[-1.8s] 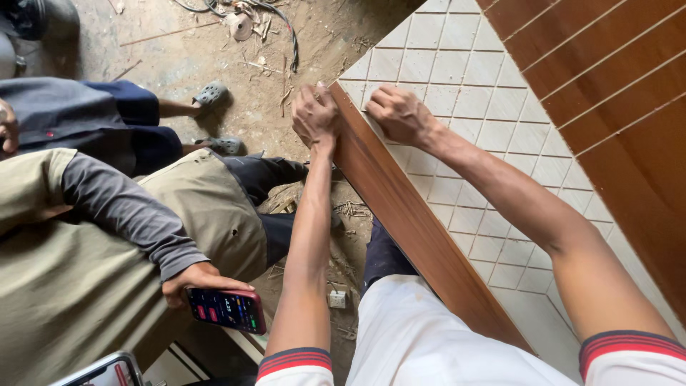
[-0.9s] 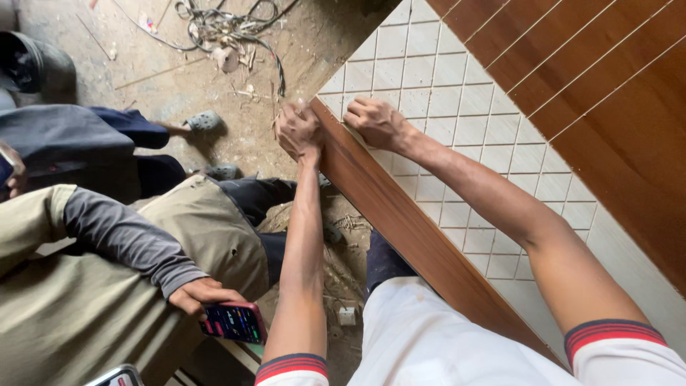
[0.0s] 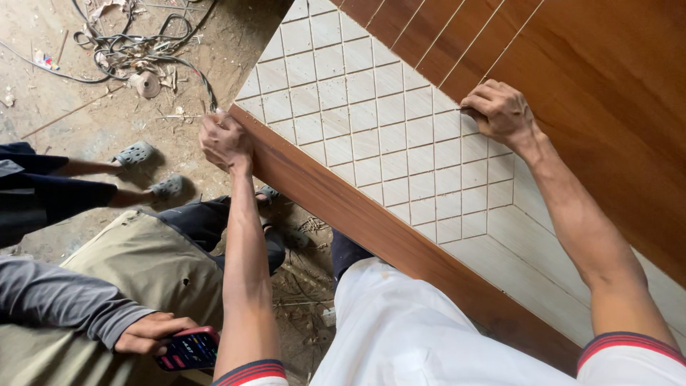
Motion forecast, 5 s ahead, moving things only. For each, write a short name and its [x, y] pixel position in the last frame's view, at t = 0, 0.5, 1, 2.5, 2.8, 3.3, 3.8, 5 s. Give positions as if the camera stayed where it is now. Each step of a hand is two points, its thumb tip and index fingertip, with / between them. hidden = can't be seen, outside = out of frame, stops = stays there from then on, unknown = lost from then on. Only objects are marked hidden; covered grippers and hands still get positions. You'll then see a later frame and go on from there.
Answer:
small folded piece of sandpaper: [465, 110] [438, 124] [398, 134] [491, 137] [488, 139] [455, 150] [404, 167] [478, 136]
left hand: [214, 107]/[219, 120] [214, 119]/[217, 129] [217, 117]/[220, 127] [211, 113]/[215, 128] [209, 114]/[215, 129] [208, 120]/[213, 134] [213, 121]/[217, 135] [271, 155]/[244, 152]
right hand: [465, 111]/[462, 108] [440, 124]/[438, 120] [406, 130]/[402, 129] [494, 135]/[494, 134] [489, 137]/[490, 135] [454, 150]/[455, 146] [402, 165]/[403, 165] [477, 136]/[478, 136]

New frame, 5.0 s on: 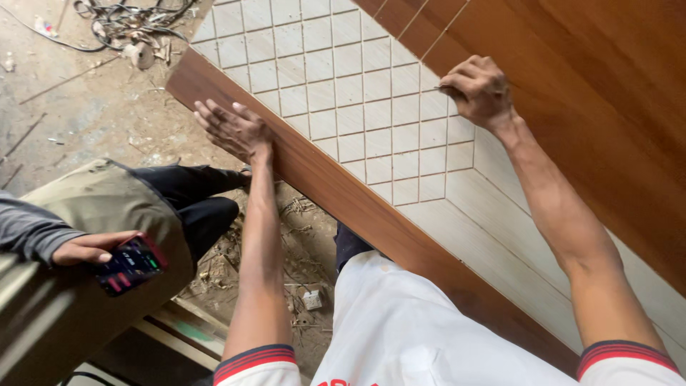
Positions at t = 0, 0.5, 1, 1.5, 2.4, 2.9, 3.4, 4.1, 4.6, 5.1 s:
small folded piece of sandpaper: [445, 89] [484, 117] [459, 120] [439, 123] [343, 138] [475, 108] [486, 143] [406, 157] [343, 167] [450, 146]
right hand: [444, 89]/[445, 89] [482, 114]/[484, 114] [458, 119]/[457, 116] [441, 121]/[440, 121] [350, 133]/[348, 135] [474, 110]/[472, 108] [490, 139]/[486, 138] [411, 152]/[408, 151] [350, 160]/[349, 163] [461, 144]/[453, 143]

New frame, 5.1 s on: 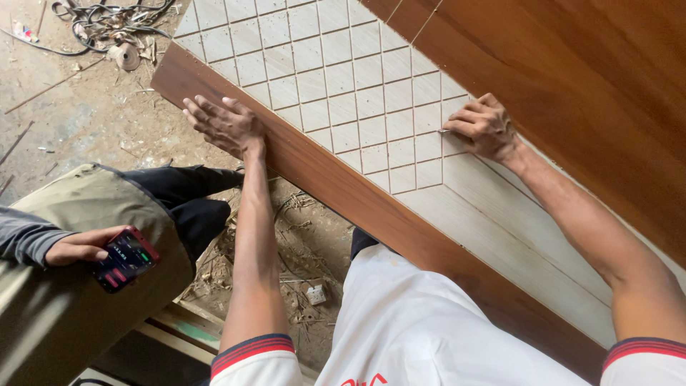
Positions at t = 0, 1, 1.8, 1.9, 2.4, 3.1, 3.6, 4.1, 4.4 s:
small folded piece of sandpaper: [445, 132] [337, 158] [472, 153] [474, 153] [453, 160] [436, 164] [406, 171] [426, 167] [365, 179]
right hand: [456, 129]/[448, 129] [341, 154]/[339, 154] [476, 151]/[473, 150] [479, 150]/[477, 149] [461, 153]/[456, 153] [441, 159]/[437, 160] [413, 167]/[410, 167] [435, 163]/[428, 162] [376, 169]/[370, 172]

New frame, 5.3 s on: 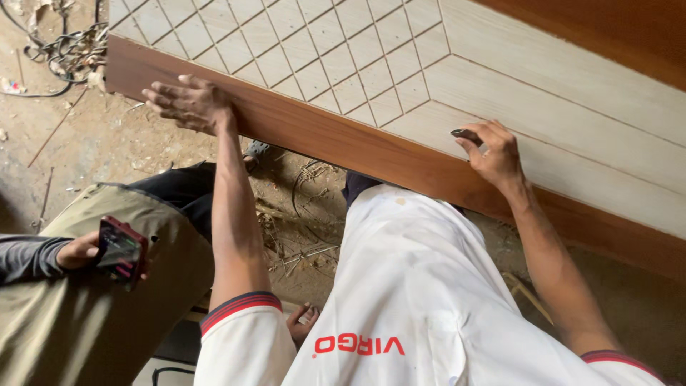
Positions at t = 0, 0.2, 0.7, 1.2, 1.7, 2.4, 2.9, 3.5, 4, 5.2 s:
small folded piece of sandpaper: [463, 134] [452, 149] [459, 155] [401, 135] [496, 173] [490, 167] [393, 126] [550, 183] [594, 199] outside
left hand: [168, 67]/[132, 75] [172, 64]/[129, 72] [186, 66]/[144, 75] [188, 68]/[145, 77] [236, 99]/[202, 96] [390, 163]/[360, 169] [397, 162]/[367, 168] [469, 182]/[438, 189] [479, 185]/[453, 191] [562, 208]/[552, 211]
right hand: [459, 139]/[463, 129] [454, 154]/[454, 146] [459, 158]/[461, 155] [403, 136]/[406, 136] [494, 172]/[497, 170] [486, 168]/[491, 165] [390, 130]/[393, 125] [549, 185]/[554, 182] [592, 198]/[594, 197] outside

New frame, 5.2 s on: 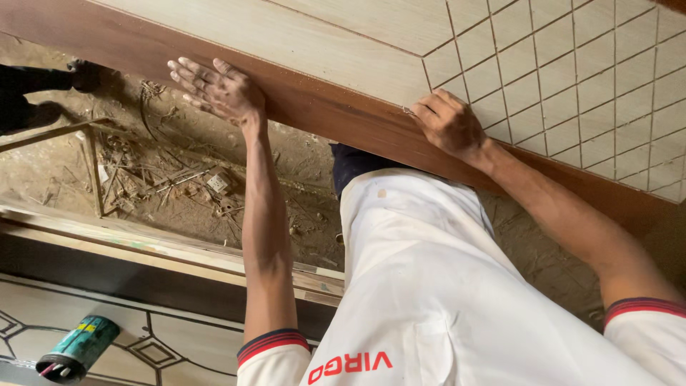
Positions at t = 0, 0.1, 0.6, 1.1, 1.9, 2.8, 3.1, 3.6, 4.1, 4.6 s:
small folded piece of sandpaper: [409, 112] [397, 108] [433, 123] [594, 183] [684, 208] [659, 190] outside outside outside outside
left hand: [201, 47]/[157, 42] [203, 49]/[162, 46] [219, 49]/[175, 42] [346, 101]/[311, 92] [349, 94]/[308, 88] [350, 97]/[312, 93] [353, 97]/[314, 93] [361, 100]/[320, 94] stops
right hand: [414, 110]/[414, 109] [408, 108]/[403, 106] [443, 120]/[438, 119] [600, 188]/[597, 181] [680, 207]/[679, 204] [657, 190]/[659, 191] outside outside outside outside

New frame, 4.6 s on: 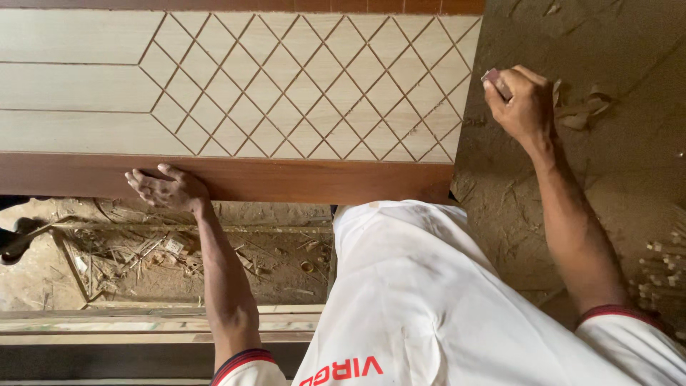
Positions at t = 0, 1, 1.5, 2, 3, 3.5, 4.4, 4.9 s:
small folded piece of sandpaper: [493, 79] [405, 23] [474, 131] [455, 150] [462, 165] [465, 172] [424, 155] [388, 111]
right hand: [483, 83]/[492, 87] [396, 15]/[400, 17] [472, 131]/[476, 130] [451, 152]/[457, 148] unknown

